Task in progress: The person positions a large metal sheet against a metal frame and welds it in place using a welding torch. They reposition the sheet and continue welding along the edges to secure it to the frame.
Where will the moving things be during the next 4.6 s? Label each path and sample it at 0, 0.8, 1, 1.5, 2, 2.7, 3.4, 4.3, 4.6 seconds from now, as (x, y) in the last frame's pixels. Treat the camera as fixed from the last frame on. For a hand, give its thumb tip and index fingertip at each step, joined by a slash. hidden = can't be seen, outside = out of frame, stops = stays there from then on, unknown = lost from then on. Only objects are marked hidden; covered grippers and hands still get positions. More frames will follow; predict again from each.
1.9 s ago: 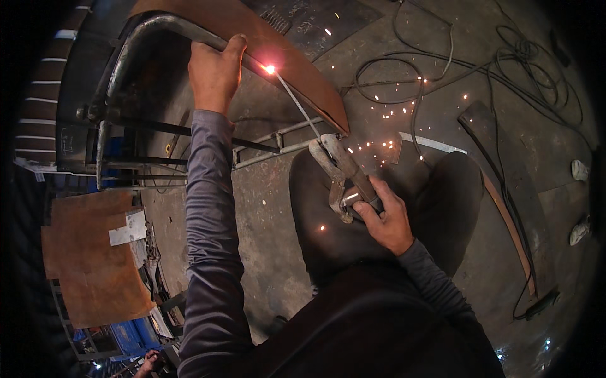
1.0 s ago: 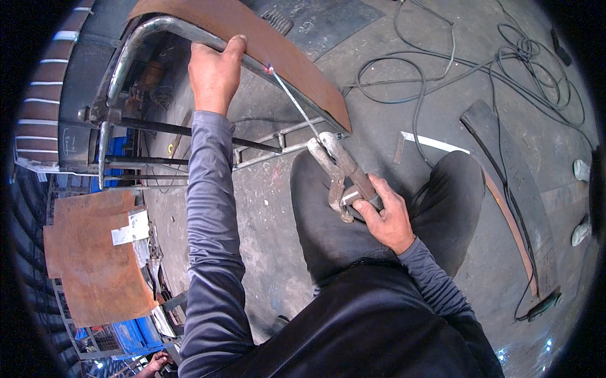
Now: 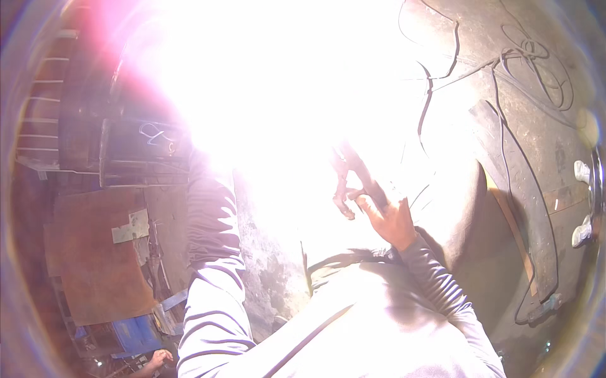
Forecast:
welding electrode holder with rod: (354, 170) (348, 164) (349, 163) (352, 163) (353, 163) (363, 175) (432, 151) (461, 171) (462, 179)
tubular metal frame with rusty sheet: hidden (250, 54) (255, 52) (254, 51) (249, 53) (250, 48) (251, 42) (265, 42) (256, 54)
left hand: (242, 39)/(222, 45) (241, 35)/(220, 38) (245, 34)/(222, 38) (246, 37)/(222, 45) (241, 32)/(222, 36) (241, 36)/(224, 39) (251, 37)/(225, 44) (258, 36)/(231, 41) (243, 33)/(224, 37)
right hand: (359, 203)/(365, 178) (359, 197)/(367, 170) (360, 196)/(368, 169) (364, 195)/(376, 168) (363, 195)/(371, 169) (367, 187)/(374, 162) (437, 158)/(430, 152) (453, 181)/(458, 170) (459, 181)/(463, 173)

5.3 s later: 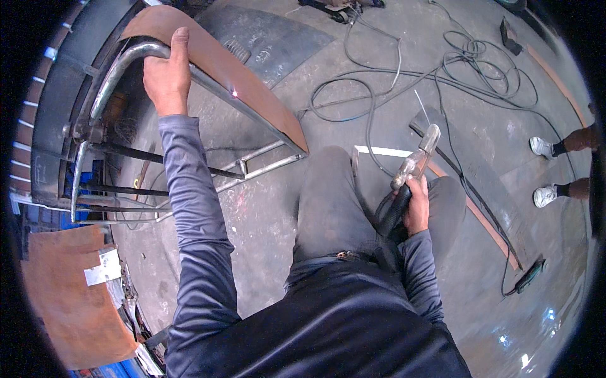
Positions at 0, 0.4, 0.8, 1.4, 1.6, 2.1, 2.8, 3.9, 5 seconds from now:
welding electrode holder with rod: (411, 170) (408, 170) (409, 166) (406, 165) (405, 165) (401, 163) (393, 159) (370, 157) (361, 172)
tubular metal frame with rusty sheet: (213, 74) (215, 75) (211, 75) (212, 71) (212, 71) (211, 70) (204, 65) (203, 66) (209, 67)
left hand: (185, 30)/(173, 56) (181, 35)/(171, 56) (177, 42)/(171, 66) (182, 42)/(171, 58) (183, 43)/(173, 60) (185, 42)/(180, 67) (163, 29)/(164, 50) (150, 63)/(165, 29) (153, 61)/(161, 34)
right hand: (411, 176)/(409, 169) (408, 174)/(406, 167) (408, 172)/(405, 166) (405, 170)/(403, 165) (405, 169)/(403, 165) (400, 170)/(398, 163) (392, 166)/(390, 158) (367, 166)/(367, 159) (361, 184)/(359, 177)

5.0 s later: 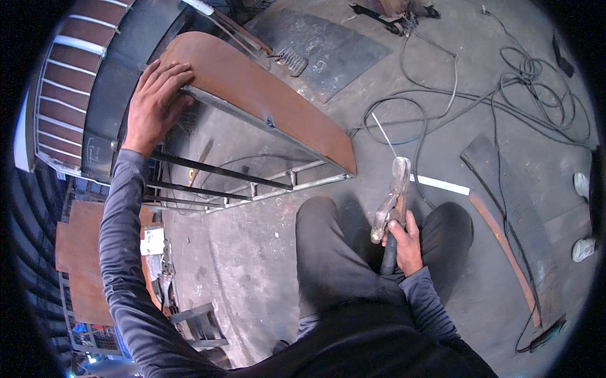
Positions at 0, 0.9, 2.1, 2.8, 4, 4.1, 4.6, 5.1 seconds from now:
welding electrode holder with rod: (395, 208) (386, 190) (326, 231) (313, 206) (308, 204) stops
tubular metal frame with rusty sheet: (241, 100) (217, 117) (223, 125) (232, 116) (229, 120) stops
left hand: (187, 95)/(191, 71) (191, 83)/(192, 78) (191, 83)/(190, 77) (192, 82)/(192, 65) (194, 92)/(199, 80) stops
right hand: (392, 220)/(393, 211) (386, 194)/(390, 181) (307, 249)/(338, 223) (307, 237)/(334, 210) (304, 234)/(326, 207) (304, 234)/(326, 207) (302, 232)/(323, 204) (301, 237)/(320, 209)

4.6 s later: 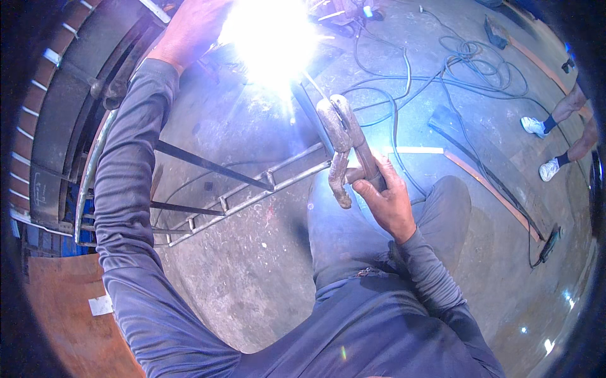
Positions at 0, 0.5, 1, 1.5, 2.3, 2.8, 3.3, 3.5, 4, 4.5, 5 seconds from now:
welding electrode holder with rod: (353, 151) (356, 152) (352, 150) (350, 150) (352, 148) (351, 146) (362, 146) (398, 144) (444, 187) stops
right hand: (355, 184)/(369, 150) (360, 185)/(371, 152) (357, 185)/(373, 150) (357, 183)/(367, 150) (357, 181)/(372, 147) (356, 181)/(367, 147) (366, 176)/(381, 143) (395, 160)/(407, 138) (454, 182)/(443, 170) stops

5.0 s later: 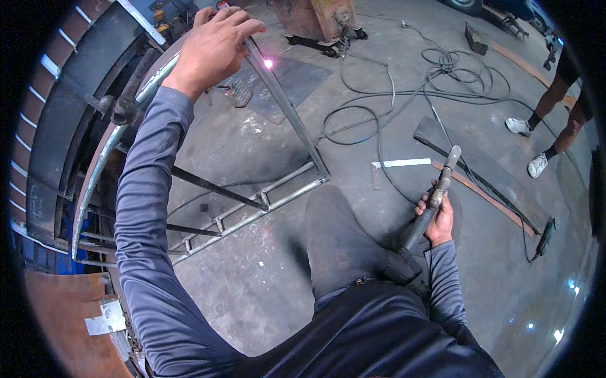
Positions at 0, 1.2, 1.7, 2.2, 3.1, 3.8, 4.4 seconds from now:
welding electrode holder with rod: (437, 195) (446, 162) (459, 173) (434, 155) (478, 173) (479, 16) outside
tubular metal frame with rusty sheet: (267, 77) hidden hidden (237, 88) (231, 69) (222, 69) (212, 51)
right hand: (445, 190)/(433, 181) (441, 165)/(446, 155) (461, 166)/(461, 162) (432, 153)/(429, 150) (461, 185)/(457, 175) (480, 24)/(469, 14) outside

